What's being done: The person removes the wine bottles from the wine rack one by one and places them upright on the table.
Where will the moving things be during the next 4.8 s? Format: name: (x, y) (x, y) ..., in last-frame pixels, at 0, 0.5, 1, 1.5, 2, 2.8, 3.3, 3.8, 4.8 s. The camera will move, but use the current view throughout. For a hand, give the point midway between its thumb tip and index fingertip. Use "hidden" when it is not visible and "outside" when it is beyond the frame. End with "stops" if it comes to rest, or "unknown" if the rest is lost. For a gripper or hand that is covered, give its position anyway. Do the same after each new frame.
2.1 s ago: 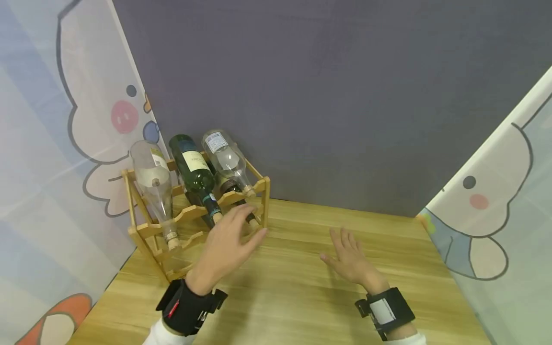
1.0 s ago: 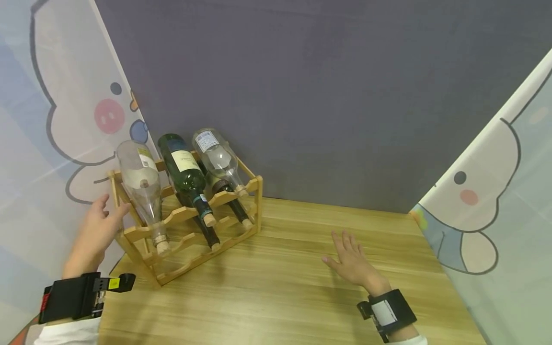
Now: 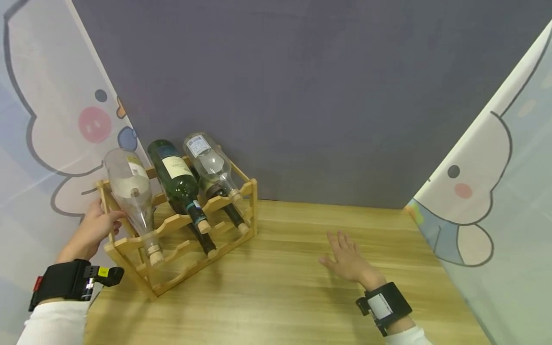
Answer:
right hand: (326, 250) (307, 232) (269, 201) (245, 182) (233, 185) (229, 189) (230, 194) (231, 191) (234, 194)

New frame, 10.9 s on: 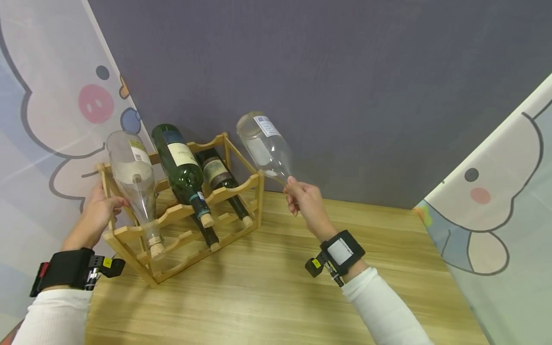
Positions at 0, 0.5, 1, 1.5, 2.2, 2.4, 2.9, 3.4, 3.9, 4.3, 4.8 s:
clear glass bottle with small white-blue label: (267, 149) (283, 153) (299, 159) (310, 169) (317, 186) (318, 193) (320, 202) (320, 209) (320, 211) (320, 210) (325, 208)
right hand: (285, 188) (301, 191) (316, 197) (326, 205) (332, 217) (333, 221) (336, 228) (335, 231) (337, 233) (336, 229) (344, 210)

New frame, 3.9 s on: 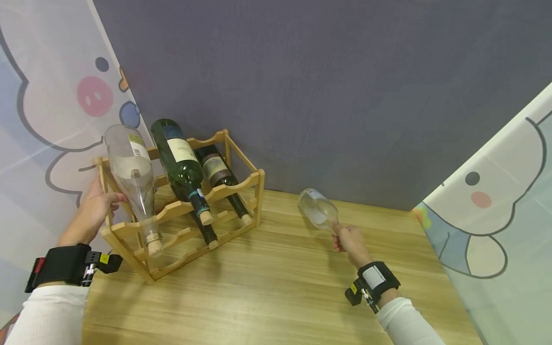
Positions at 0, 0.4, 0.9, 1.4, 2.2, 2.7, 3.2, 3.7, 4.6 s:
clear glass bottle with small white-blue label: (320, 211) (320, 211) (326, 208) (321, 205) (319, 209) (314, 212) (315, 212) (328, 215) (351, 217)
right hand: (336, 233) (335, 229) (344, 211) (340, 199) (328, 191) (317, 182) (319, 186) (333, 188) (362, 190)

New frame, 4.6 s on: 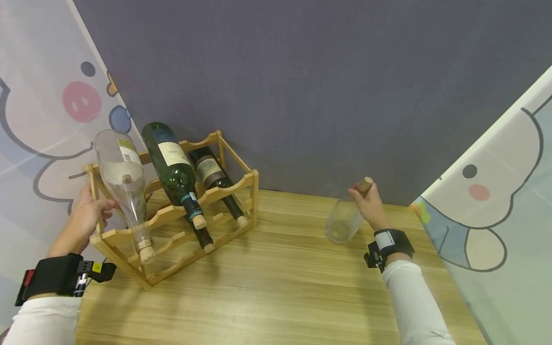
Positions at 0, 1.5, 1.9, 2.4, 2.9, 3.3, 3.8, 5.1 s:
clear glass bottle with small white-blue label: (347, 216) (391, 225) stops
right hand: (358, 187) (412, 194) (420, 197) (419, 197) (440, 182) (447, 155) (388, 130) (254, 157)

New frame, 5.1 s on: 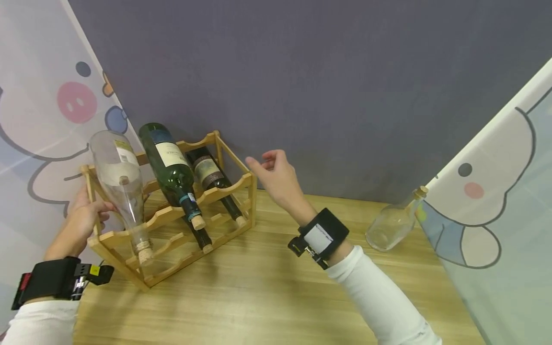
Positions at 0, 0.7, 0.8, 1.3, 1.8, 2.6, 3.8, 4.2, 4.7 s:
right hand: (253, 157) (199, 198) (196, 203) (191, 219) (184, 225) (182, 215) (181, 215) (185, 213) (187, 219)

